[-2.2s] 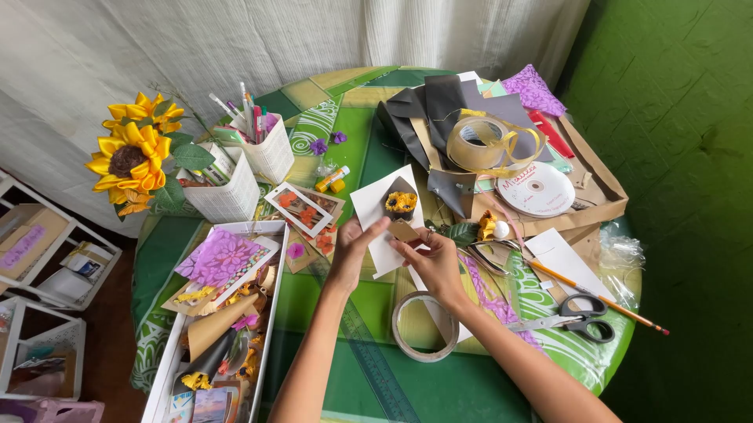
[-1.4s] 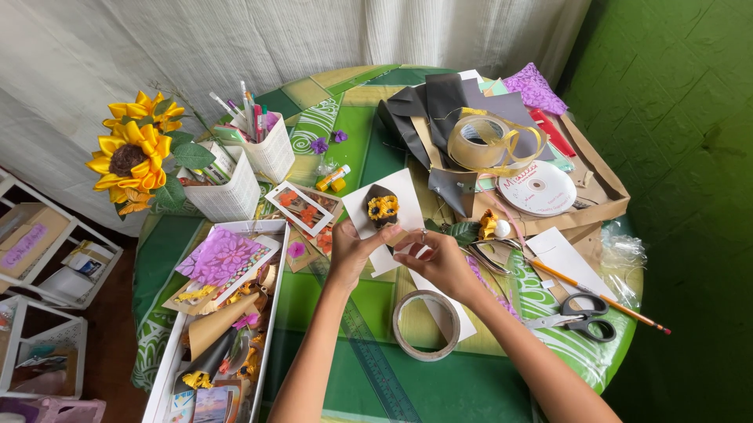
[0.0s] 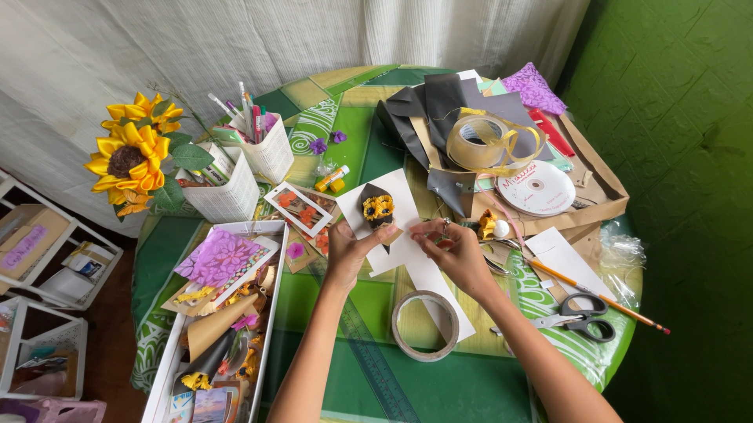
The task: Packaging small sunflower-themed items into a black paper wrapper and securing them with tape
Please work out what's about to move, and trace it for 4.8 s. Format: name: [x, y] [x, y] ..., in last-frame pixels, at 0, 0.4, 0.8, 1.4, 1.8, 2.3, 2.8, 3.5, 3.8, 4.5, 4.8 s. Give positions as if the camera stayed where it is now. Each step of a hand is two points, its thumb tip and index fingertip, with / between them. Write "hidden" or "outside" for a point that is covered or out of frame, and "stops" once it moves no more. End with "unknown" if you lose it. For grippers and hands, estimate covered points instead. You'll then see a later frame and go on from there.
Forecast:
mini sunflower bouquet in black paper cone with brown tag: [379, 214] [379, 214] [387, 215] [397, 212] [386, 159] [345, 147] [241, 321] [378, 129] [385, 140] [382, 134] [405, 177]
left hand: [401, 230]/[387, 210] [400, 229]/[386, 209] [408, 232]/[396, 215] [375, 210]/[374, 211] [374, 231]/[360, 216] [375, 237]/[370, 220] [376, 235]/[376, 226] [375, 235]/[376, 224] [375, 235]/[377, 224] [378, 228]/[357, 210] [377, 219]/[381, 214]
right hand: [416, 243]/[411, 234] [413, 245]/[410, 234] [397, 247]/[403, 216] [394, 233]/[405, 222] [381, 178]/[393, 164] [353, 167]/[352, 147] [252, 318]/[222, 308] [371, 148]/[378, 130] [384, 153]/[387, 132] [374, 151]/[388, 147] [404, 195]/[413, 190]

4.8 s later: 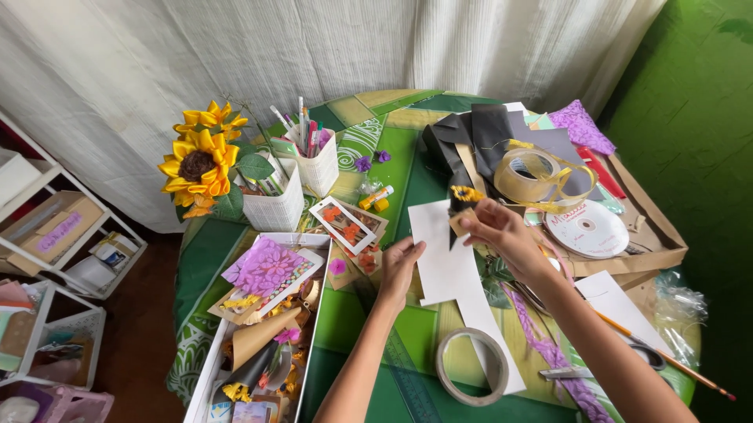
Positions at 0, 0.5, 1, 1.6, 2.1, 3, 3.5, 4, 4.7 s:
mini sunflower bouquet in black paper cone with brown tag: [462, 207] [502, 172] [477, 173] [473, 174] [478, 179] [493, 180] [487, 184] stops
white L-shaped cardstock: [448, 264] [482, 212] [497, 201] [496, 205] [500, 218] [490, 226] [484, 228] [482, 222] [479, 222]
left hand: [425, 245]/[430, 240] [455, 176]/[469, 172] [445, 177]/[460, 149] [491, 198]/[475, 172] [495, 205]/[477, 178] [497, 214]/[488, 174] [492, 221]/[485, 175] [496, 216]/[480, 183] [492, 218]/[480, 186]
right hand: [461, 225]/[469, 220] [497, 203]/[511, 196] [469, 214]/[486, 188] [469, 218]/[479, 188] [513, 193]/[516, 152] [478, 204]/[521, 141] [476, 212]/[523, 141] [472, 216]/[519, 142] [477, 211]/[506, 152]

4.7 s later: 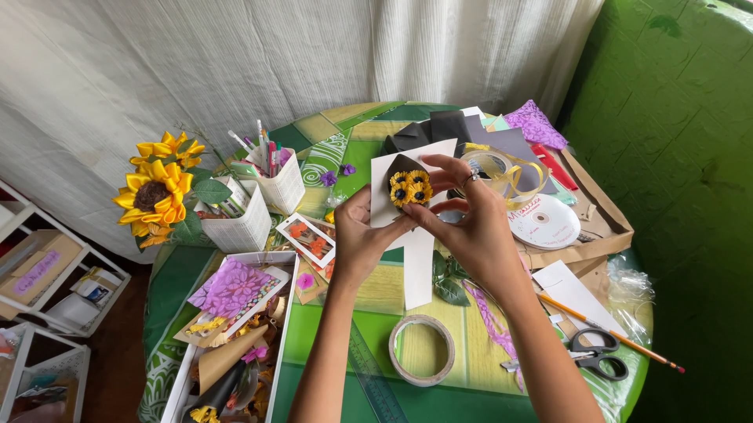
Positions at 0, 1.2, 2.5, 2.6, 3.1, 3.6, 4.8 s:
mini sunflower bouquet in black paper cone with brown tag: [411, 190] [402, 194] [374, 182] [375, 183] [375, 183] [376, 185] [399, 189]
left hand: [425, 218]/[411, 189] [432, 215]/[413, 187] [401, 196]/[380, 170] [401, 197]/[380, 171] [403, 197]/[382, 169] [403, 199]/[382, 171] [419, 207]/[409, 192]
right hand: [403, 212]/[425, 155] [416, 204]/[417, 188] [402, 223]/[401, 212] [402, 224]/[401, 212] [403, 225]/[400, 212] [403, 228]/[399, 213] [459, 184]/[422, 173]

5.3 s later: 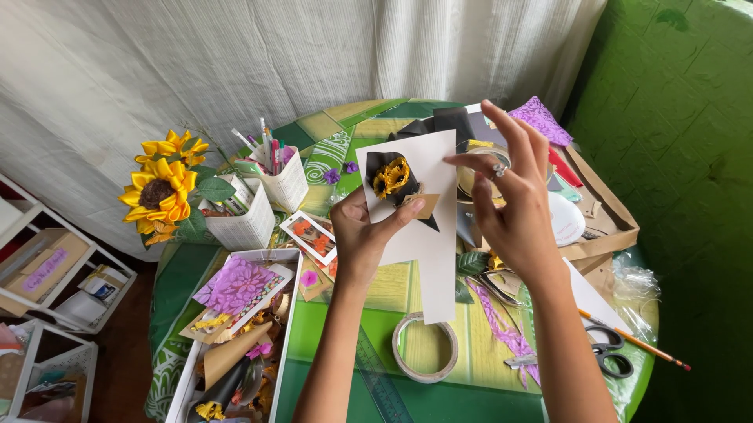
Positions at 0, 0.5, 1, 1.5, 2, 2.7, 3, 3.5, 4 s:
mini sunflower bouquet in black paper cone with brown tag: [399, 184] [394, 182] [382, 185] [386, 180] [391, 179] [388, 178] [384, 177] stops
left hand: [420, 202]/[410, 185] [415, 198]/[409, 188] [407, 202]/[401, 184] [417, 197]/[405, 178] [418, 198]/[404, 175] [416, 197]/[404, 179] [410, 194]/[398, 178] stops
right hand: [486, 174]/[450, 161] [455, 199]/[448, 232] [450, 189]/[453, 225] [425, 202]/[420, 186] [425, 199]/[424, 190] [431, 204]/[426, 191] [461, 181]/[458, 173] [465, 176]/[461, 169] [440, 211]/[433, 196]

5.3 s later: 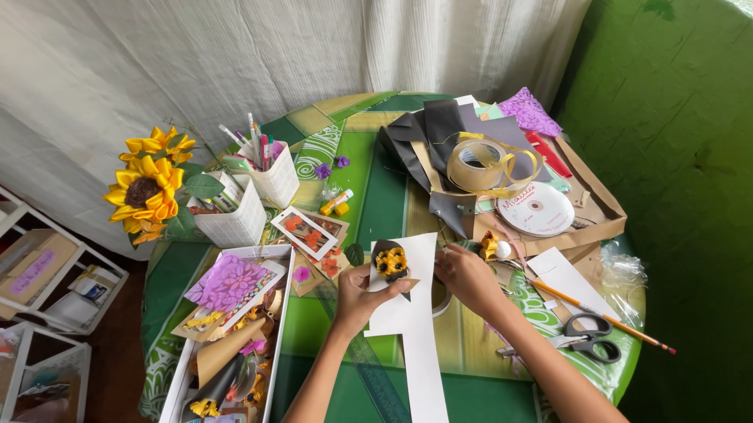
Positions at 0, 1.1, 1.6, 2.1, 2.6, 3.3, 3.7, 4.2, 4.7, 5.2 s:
mini sunflower bouquet in black paper cone with brown tag: [392, 266] [394, 268] [392, 269] [391, 268] [390, 268] [391, 269] [391, 269] [377, 259] stops
left hand: [416, 285]/[407, 280] [414, 291]/[404, 279] [413, 290]/[404, 275] [408, 284]/[400, 278] [410, 285]/[401, 279] [410, 285]/[402, 281] [410, 286]/[401, 283] [398, 270]/[394, 270] [396, 269]/[393, 264] [395, 269]/[392, 260]
right hand: [436, 269]/[438, 268] [397, 297]/[402, 279] [397, 293]/[404, 279] [398, 297]/[402, 276] [450, 243]/[416, 245] stops

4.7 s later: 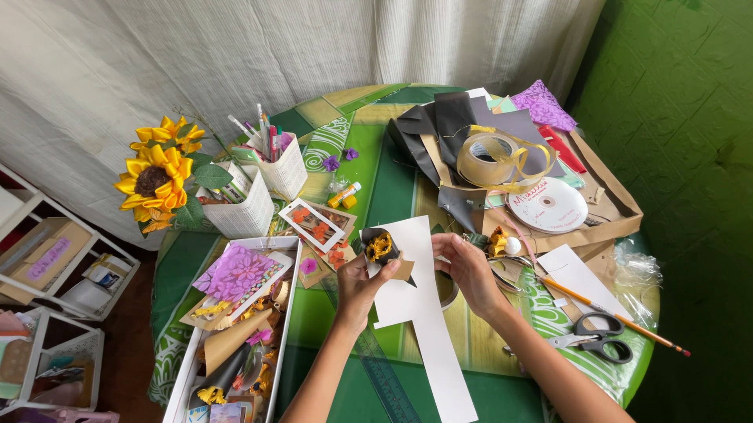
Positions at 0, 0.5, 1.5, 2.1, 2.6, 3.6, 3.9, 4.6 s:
right hand: [456, 236]/[426, 240] [456, 237]/[426, 240] [420, 268]/[412, 257] [403, 293]/[407, 282] [404, 288]/[411, 282] [403, 287]/[412, 282] [408, 286]/[416, 284] [403, 285]/[406, 262]

